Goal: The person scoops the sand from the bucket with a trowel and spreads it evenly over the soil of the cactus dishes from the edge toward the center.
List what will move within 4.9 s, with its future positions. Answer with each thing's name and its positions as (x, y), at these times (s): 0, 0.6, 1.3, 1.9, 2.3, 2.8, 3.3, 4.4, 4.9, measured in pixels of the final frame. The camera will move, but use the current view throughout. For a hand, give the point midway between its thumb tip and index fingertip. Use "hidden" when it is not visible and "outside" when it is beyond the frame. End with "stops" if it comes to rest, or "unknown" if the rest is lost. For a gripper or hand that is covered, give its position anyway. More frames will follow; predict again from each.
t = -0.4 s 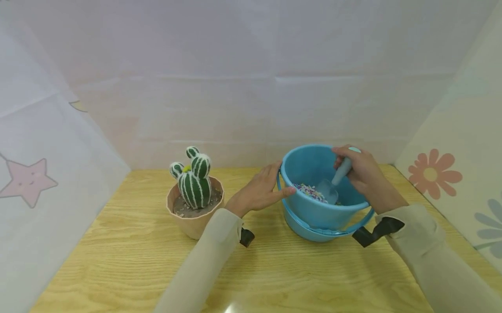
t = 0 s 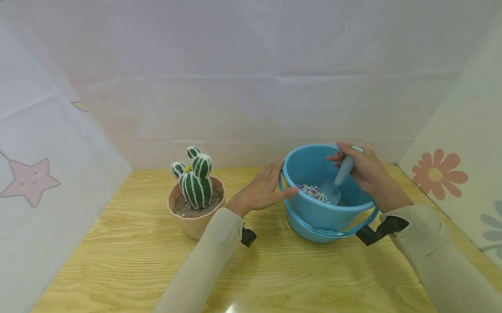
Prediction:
light blue trowel: (338, 181) (350, 181) (350, 182) (348, 183) (347, 183) (337, 183) (331, 187) (332, 181) (335, 176)
right hand: (344, 149) (361, 144) (354, 151) (360, 147) (345, 160) (337, 164) (359, 144) (379, 153) (388, 153)

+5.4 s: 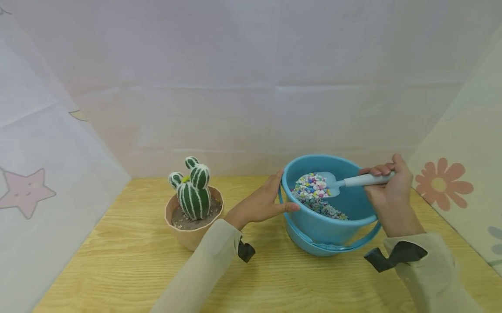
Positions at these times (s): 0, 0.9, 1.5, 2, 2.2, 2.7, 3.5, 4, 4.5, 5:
light blue trowel: (343, 183) (349, 185) (347, 181) (350, 175) (347, 175) (350, 177) (343, 177) (336, 175) (328, 176) (319, 176)
left hand: (300, 186) (299, 186) (299, 186) (299, 186) (298, 186) (295, 186) (281, 186) (275, 187) (269, 190) (263, 193)
right hand: (400, 161) (407, 160) (407, 160) (413, 161) (411, 161) (416, 163) (406, 163) (400, 161) (390, 161) (379, 158)

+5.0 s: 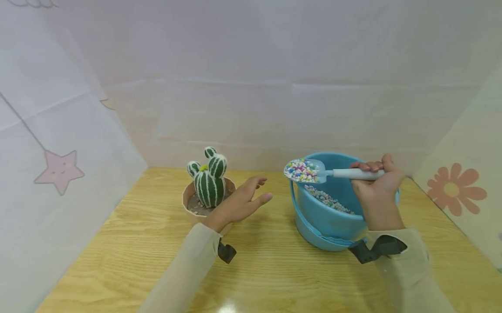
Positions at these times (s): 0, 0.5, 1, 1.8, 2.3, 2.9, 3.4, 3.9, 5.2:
light blue trowel: (331, 173) (322, 171) (311, 171) (295, 172) (286, 172) (277, 172) (266, 176) (264, 180) (263, 184)
left hand: (275, 186) (276, 188) (279, 193) (300, 200) (306, 202) (290, 210) (276, 213) (255, 220) (194, 189)
right hand: (392, 158) (381, 156) (367, 155) (348, 154) (338, 155) (329, 153) (317, 156) (313, 161) (307, 163)

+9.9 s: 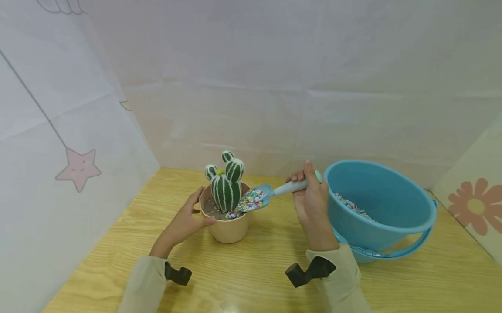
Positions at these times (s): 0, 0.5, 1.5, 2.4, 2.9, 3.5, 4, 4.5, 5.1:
right hand: (313, 168) (313, 168) (313, 168) (309, 168) (312, 167) (304, 170) (300, 171) (294, 174) (301, 172)

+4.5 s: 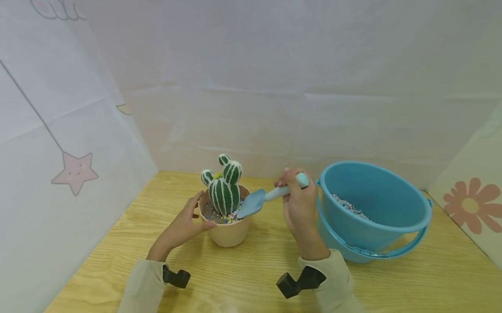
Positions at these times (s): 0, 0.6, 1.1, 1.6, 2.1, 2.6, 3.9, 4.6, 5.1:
light blue trowel: (271, 196) (273, 194) (277, 192) (285, 191) (296, 194) (309, 194) (364, 180) (391, 179) (392, 183)
left hand: (214, 206) (213, 207) (211, 207) (210, 210) (210, 214) (214, 218) (265, 218) (292, 207) (303, 199)
right hand: (292, 175) (299, 173) (310, 169) (323, 167) (337, 167) (352, 165) (429, 151) (458, 148) (448, 149)

